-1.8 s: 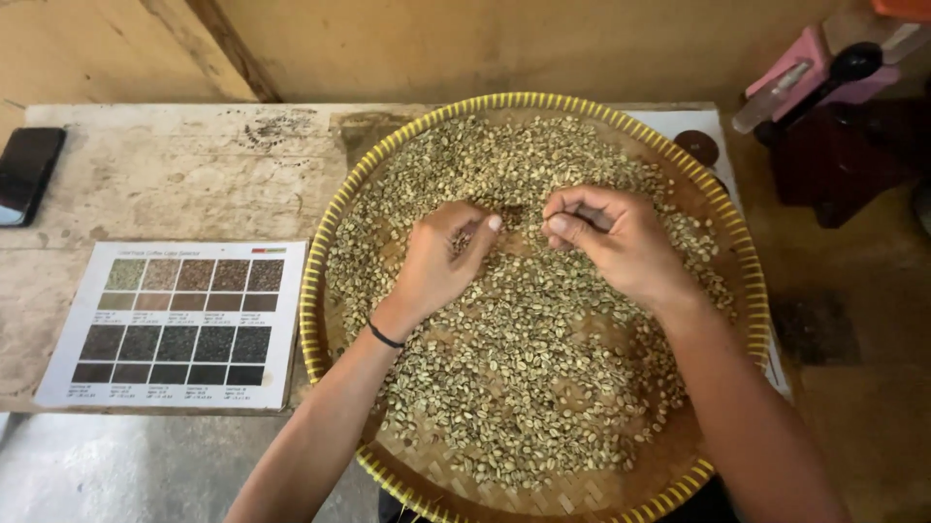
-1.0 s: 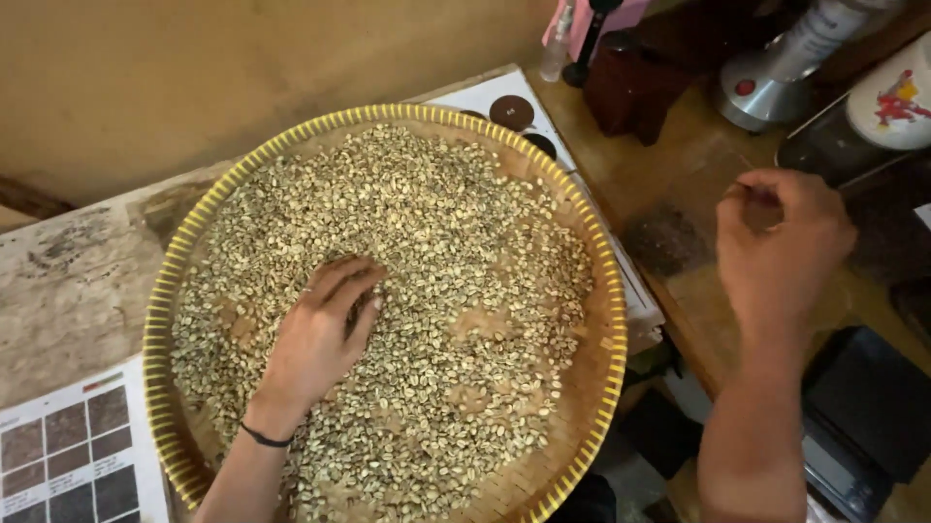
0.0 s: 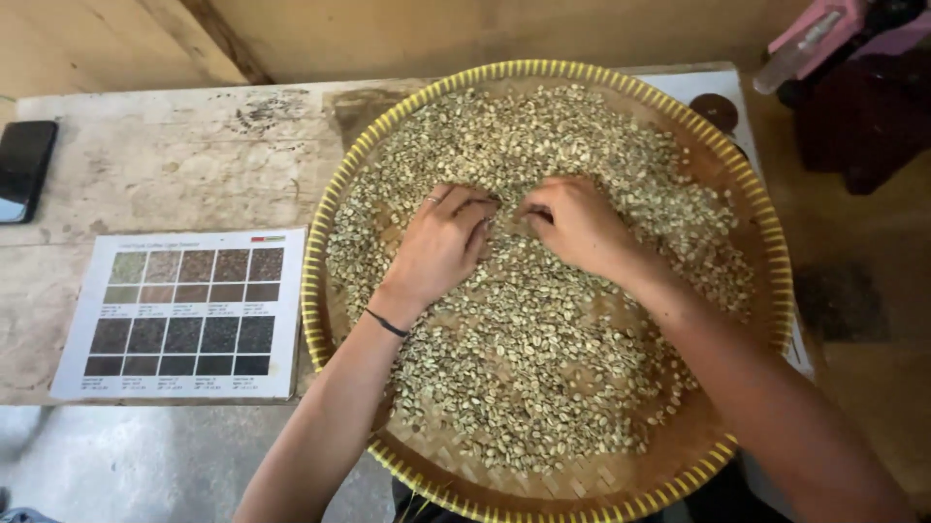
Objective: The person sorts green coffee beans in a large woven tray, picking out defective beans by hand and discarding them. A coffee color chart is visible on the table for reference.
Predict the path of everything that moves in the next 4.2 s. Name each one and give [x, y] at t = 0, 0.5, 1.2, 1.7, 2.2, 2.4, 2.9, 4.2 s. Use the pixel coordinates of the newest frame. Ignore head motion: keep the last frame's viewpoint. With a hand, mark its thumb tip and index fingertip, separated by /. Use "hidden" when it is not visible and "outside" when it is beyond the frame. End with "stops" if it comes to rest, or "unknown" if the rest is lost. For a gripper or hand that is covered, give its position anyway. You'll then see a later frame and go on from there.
left hand: [488, 223]/[495, 212] [506, 243]/[508, 234] [511, 247]/[515, 240] [501, 218]/[500, 211] [511, 215]/[508, 213] [511, 213]/[512, 219] [528, 264]/[527, 258] [515, 221]/[512, 221]
right hand: [532, 218]/[521, 217] [529, 225]/[530, 219] [532, 229]/[525, 227] [539, 222]/[531, 222] [524, 220]/[514, 209] [525, 213]/[513, 208] [540, 202]/[534, 199] [531, 221]/[520, 218]

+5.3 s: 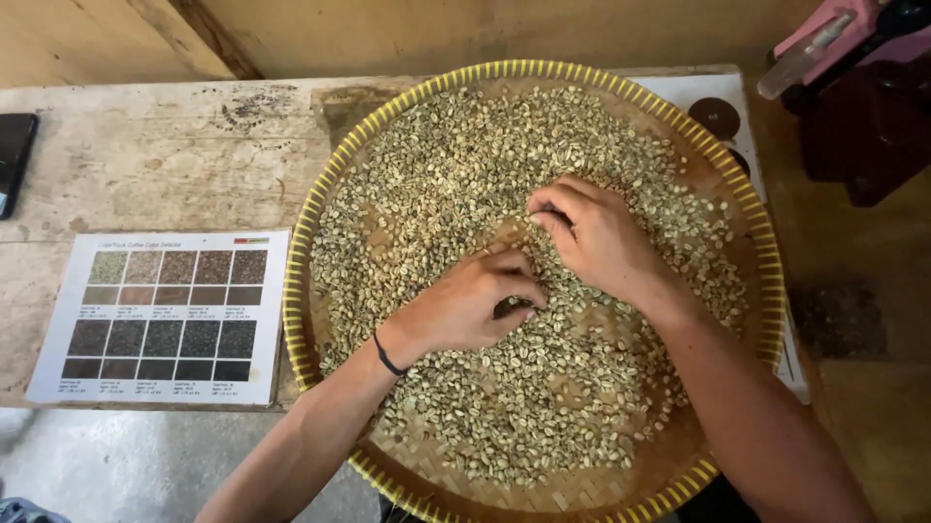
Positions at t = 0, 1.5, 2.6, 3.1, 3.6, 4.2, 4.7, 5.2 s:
defective coffee bean: hidden [504, 235] [502, 225] [501, 227] [511, 228] [677, 243] [853, 279] outside
left hand: [533, 316]/[543, 309] [502, 227]/[505, 224] [502, 219]/[507, 226] [500, 226]/[502, 230] [514, 228]/[513, 225] [574, 302]/[588, 296] [665, 312]/[680, 298] [758, 329]/[788, 292]
right hand: [538, 216]/[531, 210] [522, 238]/[513, 235] [516, 236]/[502, 218] [514, 232]/[501, 224] [520, 230]/[514, 227] [681, 257]/[680, 239] [848, 287]/[867, 268] outside

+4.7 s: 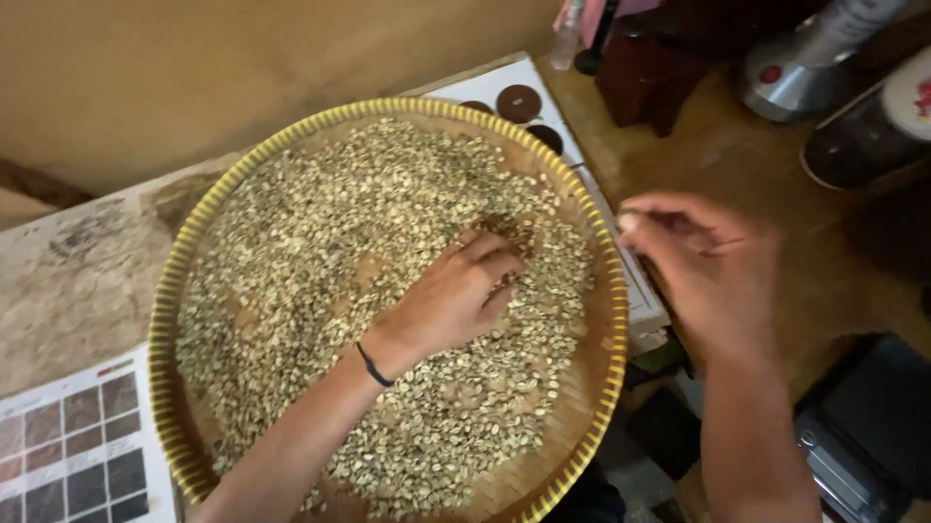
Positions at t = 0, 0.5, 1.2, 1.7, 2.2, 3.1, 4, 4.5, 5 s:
pile of green coffee beans: [386, 312] [386, 312] [386, 312] [387, 325] [390, 318] [379, 319] [367, 319] [367, 319] [392, 309]
defective coffee bean: [623, 214] [754, 187] hidden hidden hidden hidden hidden hidden hidden
left hand: [510, 293]/[521, 276] [575, 283]/[589, 241] [502, 300]/[521, 268] [406, 319]/[423, 276] [314, 283]/[265, 238] [304, 267]/[285, 235] [280, 275]/[288, 262] [277, 275]/[282, 253] [286, 262]/[266, 226]
right hand: [621, 222]/[628, 201] [757, 191]/[754, 180] [682, 198]/[686, 191] [484, 290]/[465, 268] [375, 216]/[381, 162] [425, 277]/[407, 279] [428, 214]/[423, 227] [426, 254]/[400, 270] [452, 502]/[429, 506]

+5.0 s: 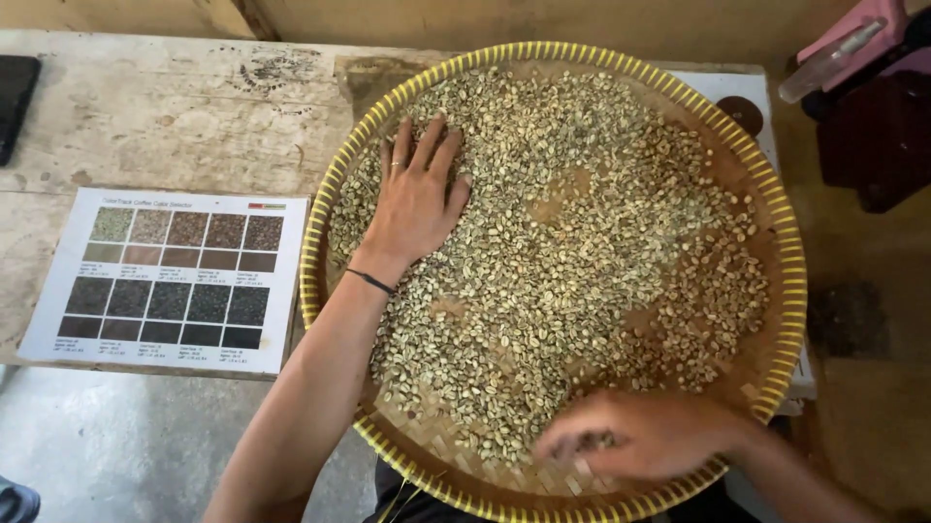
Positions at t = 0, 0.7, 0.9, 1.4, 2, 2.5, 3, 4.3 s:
left hand: [468, 175]/[462, 132] [458, 166]/[449, 135] [459, 167]/[450, 133] [519, 221]/[525, 209] [524, 217]/[522, 212] [514, 210]/[516, 205] [500, 203]/[507, 194] [534, 275]/[535, 271]
right hand: [572, 466]/[534, 458] [582, 177]/[576, 135] [605, 175]/[585, 146] [548, 212]/[536, 202] [556, 198]/[543, 193] [544, 205]/[534, 201] [529, 220]/[526, 213] [574, 181]/[575, 177]

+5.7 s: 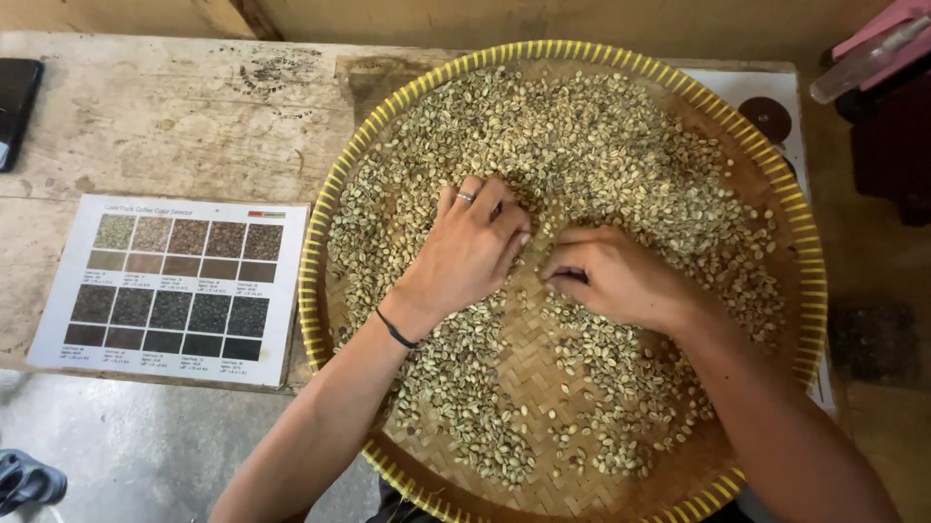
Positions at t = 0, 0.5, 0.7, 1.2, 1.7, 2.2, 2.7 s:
left hand: [523, 241]/[517, 234] [523, 234]/[518, 231] [521, 249]/[518, 241] [541, 255]/[543, 250] [543, 257]/[541, 251] [542, 226]/[545, 218] [551, 235]/[552, 213]
right hand: [556, 281]/[552, 280] [552, 288]/[552, 275] [582, 241]/[569, 240] [590, 220]/[588, 215] [593, 227]/[582, 223] [603, 207]/[593, 190] [579, 226]/[566, 213]

